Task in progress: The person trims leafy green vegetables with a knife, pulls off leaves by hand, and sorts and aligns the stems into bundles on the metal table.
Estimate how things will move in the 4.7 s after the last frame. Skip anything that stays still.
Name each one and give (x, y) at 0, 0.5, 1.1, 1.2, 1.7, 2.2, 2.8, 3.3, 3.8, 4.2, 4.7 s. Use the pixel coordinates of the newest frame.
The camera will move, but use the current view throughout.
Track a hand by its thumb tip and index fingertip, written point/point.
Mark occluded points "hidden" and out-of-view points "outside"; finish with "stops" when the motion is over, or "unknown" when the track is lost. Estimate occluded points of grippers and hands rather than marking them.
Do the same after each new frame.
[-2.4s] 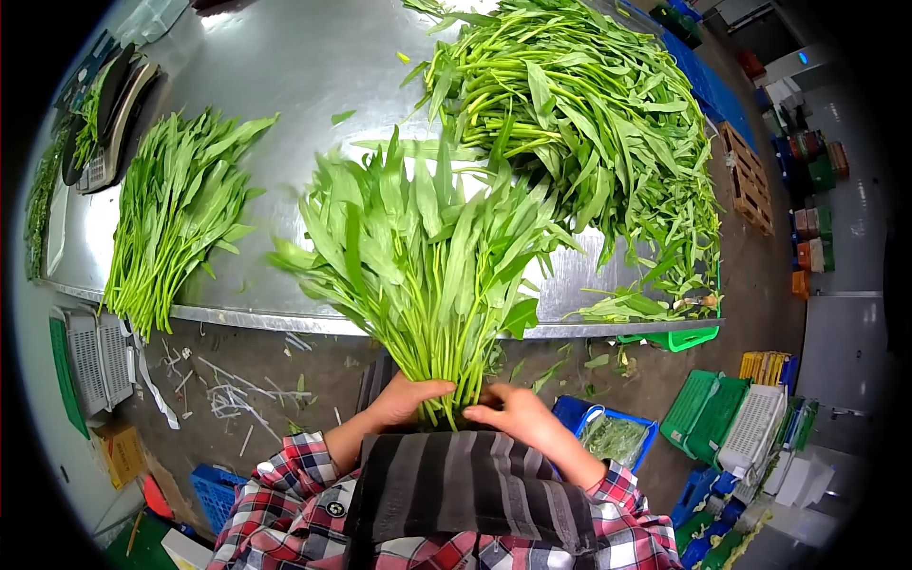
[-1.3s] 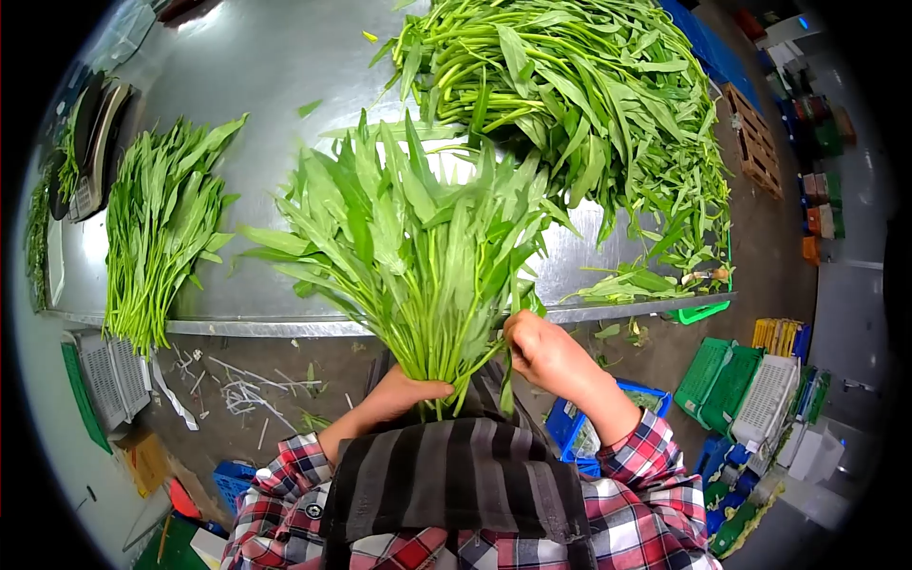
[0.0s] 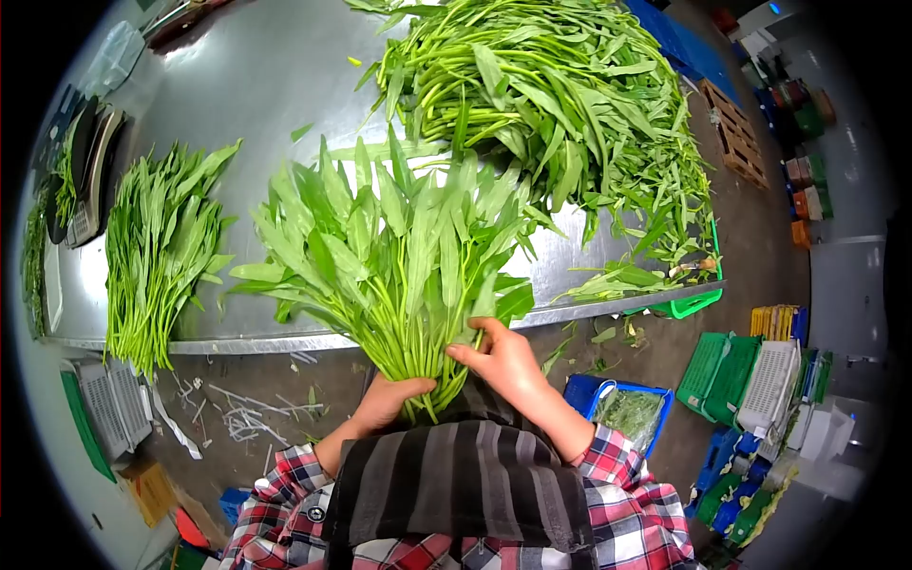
left hand: (432, 381)/(434, 354) (436, 370)/(440, 355) (439, 373)/(441, 353) (440, 374)/(441, 351) (443, 374)/(443, 353) (435, 376)/(446, 366) (433, 371)/(445, 358) (436, 375)/(451, 359) (449, 390)/(459, 377) (440, 379)/(448, 362) (388, 377)/(404, 369)
right hand: (459, 346)/(478, 327) (467, 388)/(470, 377) (462, 360)/(467, 346) (460, 345)/(473, 335) (460, 347)/(483, 345) (453, 410)/(441, 401) (474, 393)/(467, 379) (483, 375)/(489, 371) (425, 441)/(415, 428) (584, 359)/(596, 329) (473, 360)/(456, 353)

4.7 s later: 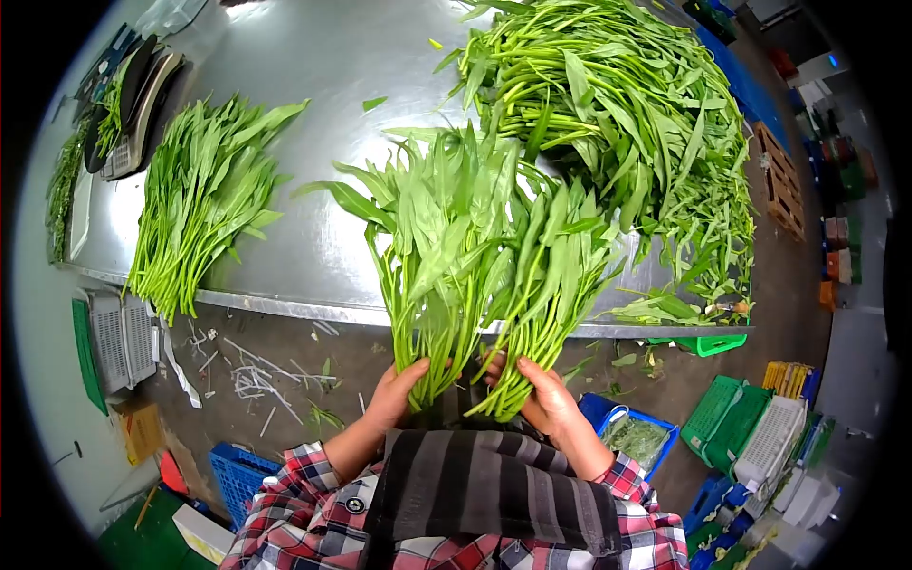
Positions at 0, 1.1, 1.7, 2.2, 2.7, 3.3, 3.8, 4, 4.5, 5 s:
aligned bunch of water spinach: (470, 268) (391, 283) (439, 262) (430, 253) (432, 266) (435, 267) (440, 260) (433, 262) (442, 268) (426, 261)
left hand: (426, 364)/(443, 358) (440, 366)/(452, 361) (434, 369)/(448, 372) (429, 370)/(438, 356) (420, 360)/(424, 359) (418, 381)/(429, 374) (407, 365)/(415, 366) (408, 369)/(413, 367) (420, 374)/(436, 369) (398, 369)/(414, 358)
right hand: (517, 361)/(499, 351) (567, 366)/(561, 359) (472, 361)/(464, 368) (434, 374)/(435, 363) (546, 372)/(528, 360) (449, 368)/(449, 350) (456, 364)/(448, 352) (451, 366)/(443, 357) (461, 377)/(454, 363) (469, 364)/(477, 345)

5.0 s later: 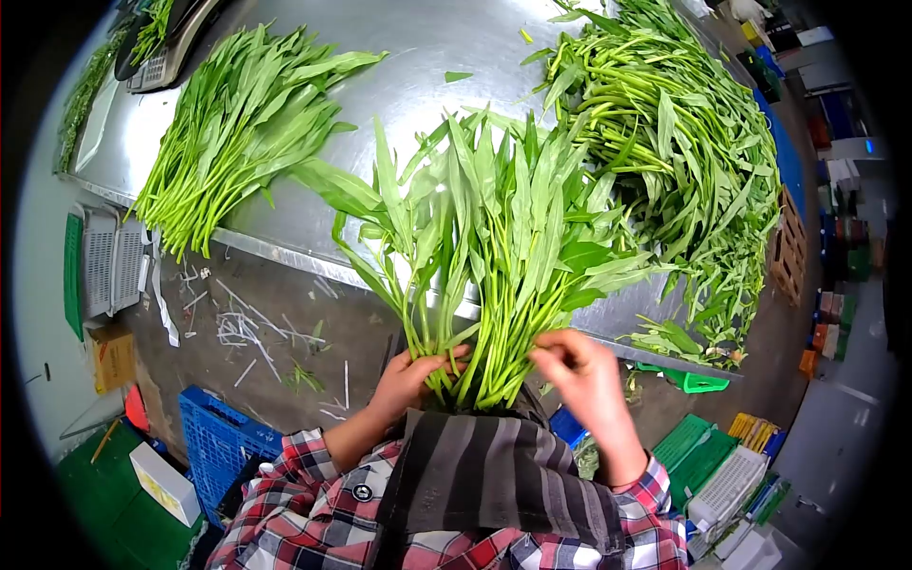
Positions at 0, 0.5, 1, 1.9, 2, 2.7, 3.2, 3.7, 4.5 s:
aligned bunch of water spinach: (496, 254) (488, 248) (491, 251) (498, 243) (495, 242) (526, 255) (501, 265) (487, 264) (487, 260)
left hand: (440, 356)/(456, 347) (444, 373)/(457, 370) (436, 347)/(450, 348) (445, 368)/(453, 352) (445, 369)/(452, 354) (503, 360)/(505, 351) (475, 362)/(481, 349) (465, 360)/(479, 349) (474, 351)/(479, 342)
right hand: (525, 365)/(533, 347) (464, 364)/(457, 356) (445, 401)/(442, 392) (456, 350)/(463, 345) (454, 361)/(460, 357) (520, 360)/(511, 350) (529, 366)/(513, 352) (513, 385)/(506, 374) (470, 403)/(470, 401)

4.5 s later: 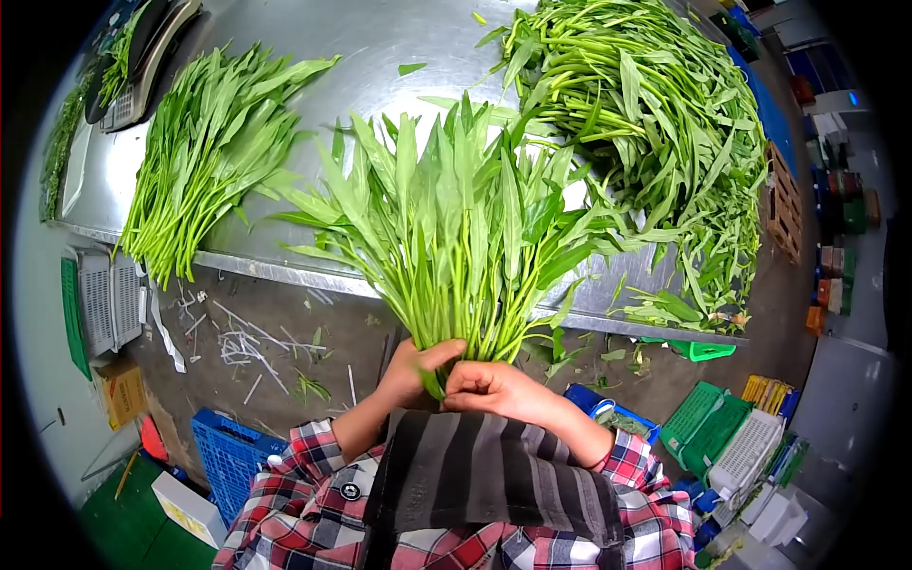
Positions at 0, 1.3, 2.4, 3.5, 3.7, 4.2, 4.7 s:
aligned bunch of water spinach: (456, 248) (471, 244) (456, 245) (474, 219) (470, 223) (476, 229) (488, 230)
left hand: (454, 342)/(460, 333) (473, 346)/(475, 340) (467, 400)/(482, 388) (472, 331)/(500, 335) (482, 342)/(505, 338) (489, 362)/(506, 327) (491, 366)/(501, 345)
right hand: (453, 396)/(453, 394) (599, 386)/(594, 348) (484, 329)/(423, 328) (483, 386)/(490, 359) (512, 368)/(511, 350) (532, 311)/(524, 304) (514, 327)/(510, 299)

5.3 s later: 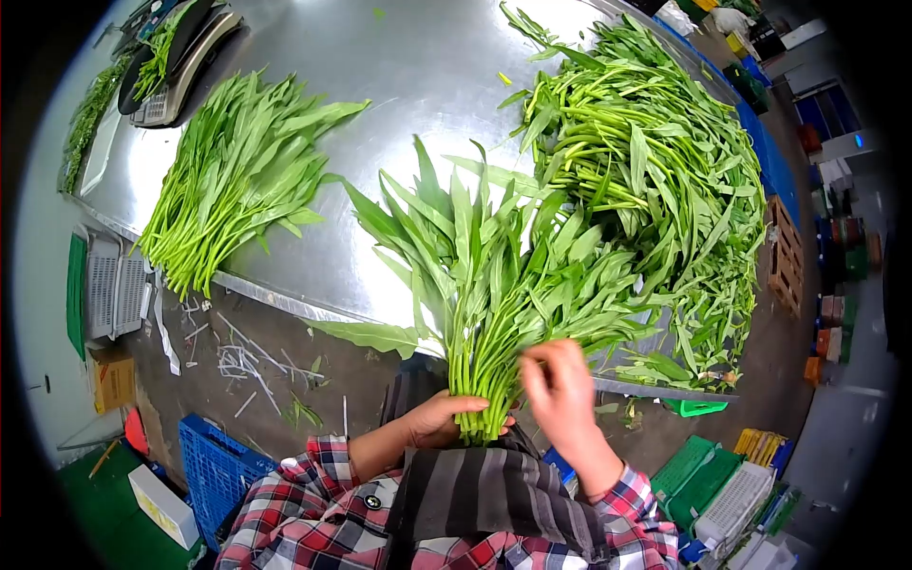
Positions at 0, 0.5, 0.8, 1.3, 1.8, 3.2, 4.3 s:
aligned bunch of water spinach: (493, 296) (499, 292) (500, 295) (495, 299) (479, 275) (473, 286) (295, 203)
left hand: (487, 401)/(505, 397) (464, 363)/(498, 377) (468, 360)/(505, 379) (484, 412)/(496, 407) (471, 388)/(477, 372) (440, 427)/(405, 362) (240, 303)/(221, 263)
right hand: (520, 365)/(530, 352) (478, 424)/(470, 415) (504, 456)/(503, 444) (577, 363)/(580, 357) (558, 431)/(571, 409) (440, 359)/(416, 354) (373, 399)/(362, 387)

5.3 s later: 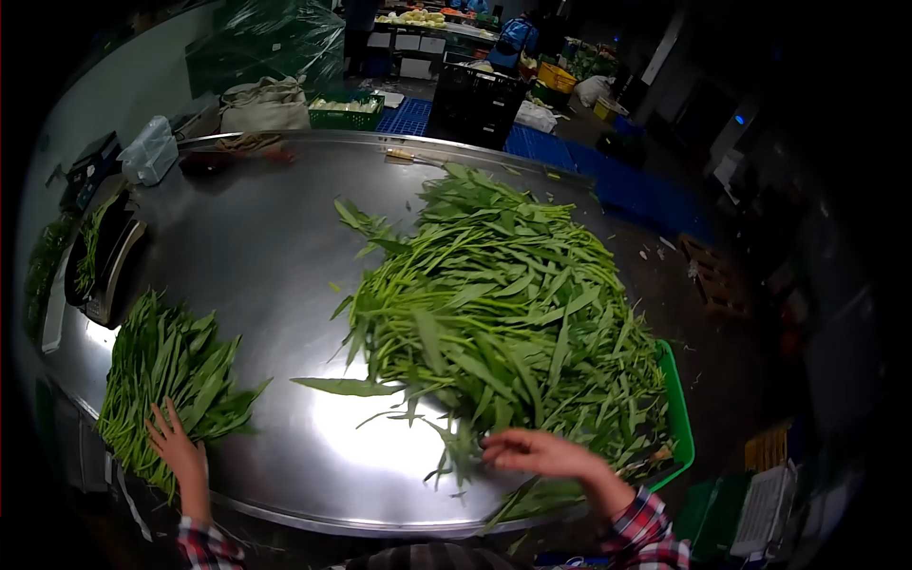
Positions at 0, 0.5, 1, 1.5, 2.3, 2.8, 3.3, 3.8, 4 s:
loose handful of water spinach: hidden hidden (433, 249) (472, 179) (676, 269) (642, 368) (678, 415) (616, 414) (625, 399)
left hand: (193, 443)/(167, 399) (376, 468)/(349, 441) (374, 469)/(348, 442) (400, 379)/(385, 330) (375, 247)/(357, 242) (582, 357)/(606, 322) (563, 378)/(568, 376) (605, 411)/(607, 401) (605, 429)/(608, 400)
right hand: (496, 460)/(483, 442) (468, 260)/(451, 214) (432, 270)/(412, 246) (460, 168)/(460, 158) (725, 231)/(727, 201) (658, 352)/(661, 323) (704, 380)/(703, 359) (626, 396)/(629, 380) (617, 389)/(621, 369)

